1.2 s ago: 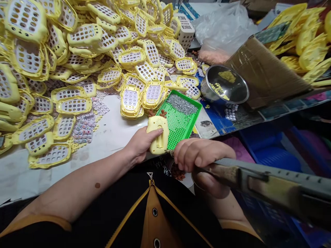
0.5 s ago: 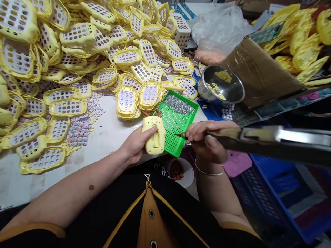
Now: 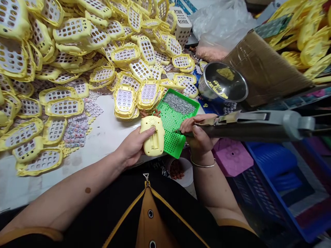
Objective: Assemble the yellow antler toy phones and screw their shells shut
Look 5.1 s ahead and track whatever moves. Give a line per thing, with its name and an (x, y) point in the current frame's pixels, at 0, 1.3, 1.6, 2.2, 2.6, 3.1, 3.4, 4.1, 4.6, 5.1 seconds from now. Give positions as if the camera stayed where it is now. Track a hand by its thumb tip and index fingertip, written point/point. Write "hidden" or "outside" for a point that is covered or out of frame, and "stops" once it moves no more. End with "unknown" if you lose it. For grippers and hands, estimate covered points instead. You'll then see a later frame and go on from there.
electric screwdriver: (243, 126) (263, 214) (265, 232) hidden (198, 168) stops
assembled yellow antler toy phone: (153, 135) (155, 137) (155, 136) (140, 140) (94, 188) (66, 189) outside hidden hidden hidden
yellow antler back shell with circuit board: hidden hidden hidden hidden hidden hidden hidden hidden outside (75, 153)
yellow front shell with keypad: (124, 101) (124, 101) (124, 101) (124, 101) (124, 101) (124, 101) (124, 101) (124, 101) (124, 102) (104, 137)
left hand: (157, 127)/(160, 124) (160, 130)/(162, 128) (159, 130)/(162, 130) (143, 135)/(144, 129) (88, 203)/(90, 177) (46, 214)/(53, 183) outside outside outside (75, 147)/(84, 140)
right hand: (193, 128)/(196, 121) (201, 209)/(203, 199) (181, 216)/(186, 213) unknown

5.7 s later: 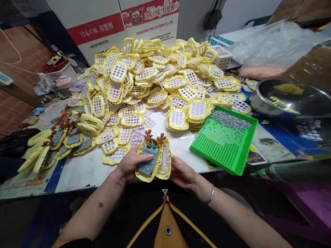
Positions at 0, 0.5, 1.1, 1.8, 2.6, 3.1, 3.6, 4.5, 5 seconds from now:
yellow antler back shell with circuit board: (148, 160) (139, 144) (145, 144) (152, 152) (157, 155) (161, 154) (159, 157) (159, 158) (157, 134)
yellow front shell with keypad: (164, 159) (166, 150) (153, 146) (157, 153) (157, 152) (161, 152) (159, 154) (160, 156) (157, 133)
left hand: (155, 156)/(157, 150) (127, 138)/(145, 134) (147, 141)/(143, 129) (151, 143)/(151, 132) (158, 156)/(156, 148) (157, 161)/(160, 149) (158, 162)/(162, 151) (155, 160)/(160, 153) (154, 146)/(154, 140)
right hand: (169, 158)/(154, 152) (168, 157)/(160, 146) (151, 159)/(152, 139) (159, 166)/(148, 150) (159, 159)/(157, 152) (168, 157)/(176, 134) (166, 157)/(163, 152) (161, 159)/(160, 153) (154, 154)/(159, 158)

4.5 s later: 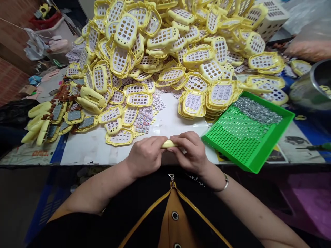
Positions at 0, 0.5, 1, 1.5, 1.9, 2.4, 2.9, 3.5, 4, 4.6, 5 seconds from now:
electric screwdriver: (323, 147) (323, 147) (323, 147) outside outside outside outside outside outside outside outside
yellow antler back shell with circuit board: (167, 145) (167, 118) (165, 136) (201, 148) (232, 148) (230, 140) (230, 144) (231, 143) (228, 143) stops
yellow front shell with keypad: (167, 142) (169, 117) (167, 134) (201, 148) (232, 148) (230, 140) (230, 144) (231, 143) (228, 143) stops
left hand: (162, 146)/(168, 140) (163, 132)/(164, 124) (167, 137)/(167, 124) (210, 145)/(210, 140) (252, 143)/(244, 140) (249, 134)/(239, 132) (251, 140)/(240, 136) (255, 141)/(245, 138) (249, 141)/(241, 138) stops
right hand: (169, 146)/(169, 140) (162, 140)/(166, 144) (170, 149)/(175, 144) unknown

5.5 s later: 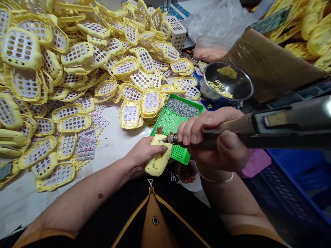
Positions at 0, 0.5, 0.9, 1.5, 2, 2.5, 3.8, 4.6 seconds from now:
electric screwdriver: (251, 130) (242, 137) (250, 150) (260, 131) (263, 134) (276, 176) (253, 132) (269, 186)
yellow antler back shell with circuit board: (158, 154) (158, 154) (158, 154) (156, 145) (152, 140) (151, 137) stops
yellow front shell with keypad: (158, 154) (158, 154) (158, 154) (156, 145) (152, 140) (151, 137) stops
left hand: (171, 150)/(168, 145) (170, 150)/(168, 146) (173, 150)/(170, 146) (163, 135)/(159, 129) (160, 138)/(156, 127) (159, 136)/(152, 125) (158, 132)/(152, 123) (156, 132)/(150, 122)
right hand: (224, 140)/(212, 132) (189, 146)/(186, 142) (191, 156)/(193, 148) (205, 135)/(204, 127) (207, 136)/(206, 130) (251, 185)/(231, 164) (203, 135)/(202, 128) (281, 203)/(249, 181)

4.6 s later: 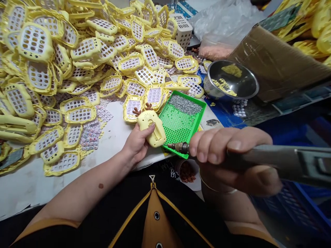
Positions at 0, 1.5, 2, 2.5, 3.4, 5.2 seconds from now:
yellow antler back shell with circuit board: (152, 128) (138, 129) (97, 174) (111, 168) (66, 176) hidden
yellow front shell with keypad: (152, 128) (138, 129) (99, 172) (111, 167) (66, 176) hidden
yellow antler back shell with circuit board: (11, 158) (11, 158) (11, 158) (11, 158) (11, 158) (89, 161)
left hand: (158, 124)/(152, 115) (139, 125)/(137, 118) (80, 181)/(98, 153) (111, 171)/(115, 162) (68, 188)/(74, 173) (45, 183)/(66, 152)

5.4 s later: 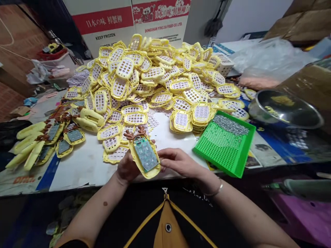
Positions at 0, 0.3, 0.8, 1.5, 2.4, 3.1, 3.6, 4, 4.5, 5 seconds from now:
yellow antler back shell with circuit board: (145, 155) (142, 150) (141, 152) (150, 168) (143, 158) (150, 149) (152, 156) (152, 156) (151, 151) (167, 158)
yellow front shell with keypad: (182, 120) (181, 120) (160, 136) (174, 159) (165, 150) (156, 147) (156, 152) (158, 152) (155, 148) (168, 155)
right hand: (159, 159)/(154, 155) (185, 130)/(182, 131) (173, 152)/(165, 150) (160, 146)/(156, 139) (173, 159)/(157, 149) (151, 168)/(149, 145) (159, 159)/(158, 161) (162, 160)/(157, 157) (165, 157)/(166, 138) (168, 156)/(169, 154)

